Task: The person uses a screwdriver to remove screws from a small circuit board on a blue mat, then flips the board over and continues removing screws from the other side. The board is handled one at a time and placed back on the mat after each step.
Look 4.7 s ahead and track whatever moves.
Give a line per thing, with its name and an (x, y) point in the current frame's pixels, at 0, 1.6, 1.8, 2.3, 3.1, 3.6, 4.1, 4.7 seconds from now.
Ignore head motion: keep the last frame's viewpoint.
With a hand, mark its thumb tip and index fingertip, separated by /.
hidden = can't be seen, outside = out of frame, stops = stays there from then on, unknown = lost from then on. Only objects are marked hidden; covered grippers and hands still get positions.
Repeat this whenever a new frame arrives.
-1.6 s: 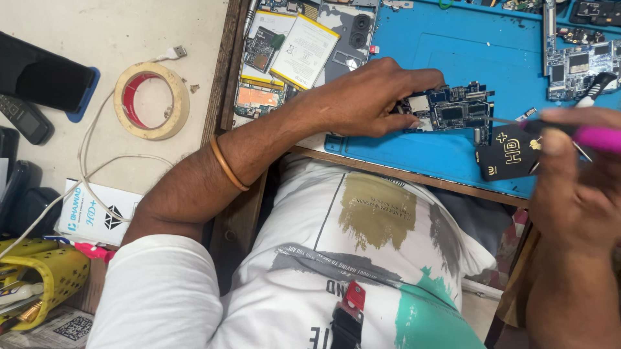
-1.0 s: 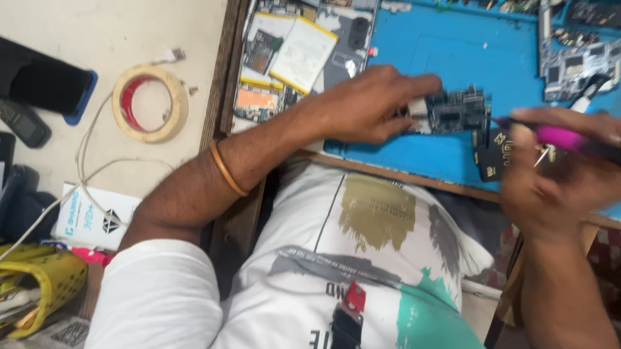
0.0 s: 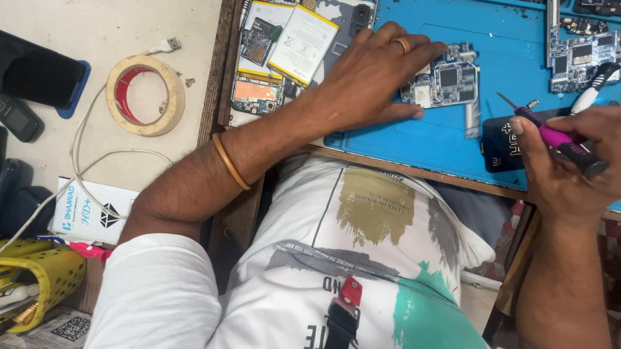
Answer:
small blue circuit board: (446, 82) (477, 63) (472, 80) (464, 104) (459, 130) (443, 85) (451, 84) (449, 72)
pink and black screwdriver: (555, 139) (536, 123) (557, 124) (558, 133) (546, 160) (568, 105) (522, 101) (523, 119)
right hand: (523, 126)/(555, 127) (501, 115)/(511, 107) (525, 111)/(529, 109) (524, 124)/(527, 122) (508, 161)/(513, 150) (541, 113)/(549, 98) (516, 116)/(518, 93) (508, 113)/(519, 96)

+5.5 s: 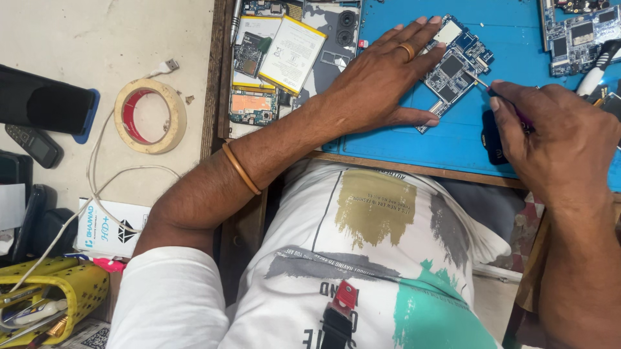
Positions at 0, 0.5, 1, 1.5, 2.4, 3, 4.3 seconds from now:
small blue circuit board: (451, 66) (449, 65) (448, 68) (447, 70) (450, 66) (450, 65) (465, 54)
left hand: (433, 127)/(439, 48) (426, 129)/(440, 49) (423, 130)/(445, 28) (424, 130)/(441, 15) (425, 127)/(442, 13) (425, 125)/(440, 15) (437, 133)/(463, 20)
right hand: (496, 100)/(501, 90) (486, 102)/(490, 95) (491, 97)/(492, 86) (485, 95)/(491, 88) (497, 92)/(499, 85) (499, 90)/(501, 86) (484, 199)/(486, 172)

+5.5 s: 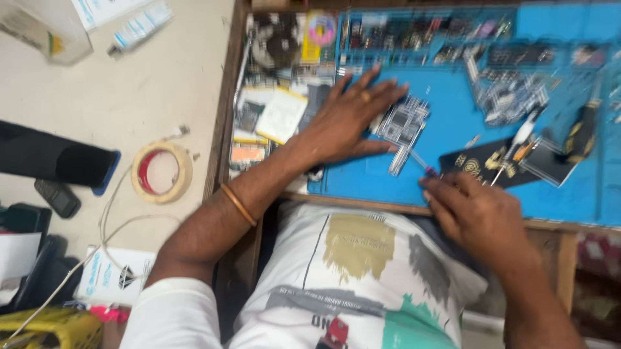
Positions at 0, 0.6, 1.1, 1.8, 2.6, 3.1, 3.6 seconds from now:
small blue circuit board: (402, 123) (387, 94) (396, 122) (398, 130) stops
pink and black screwdriver: (432, 174) (462, 143) (475, 128) outside hidden hidden hidden
wooden work tray with blue mat: (441, 111) (441, 111) (441, 111) (417, 99) (428, 96) (453, 112) (450, 95)
left hand: (394, 152)/(403, 86) (395, 125)/(376, 52) (397, 129)/(380, 75) outside outside outside/(282, 2) (295, 1)/(286, 13)
right hand: (429, 198)/(426, 183) (440, 172)/(448, 148) (457, 160)/(468, 137) outside outside unknown

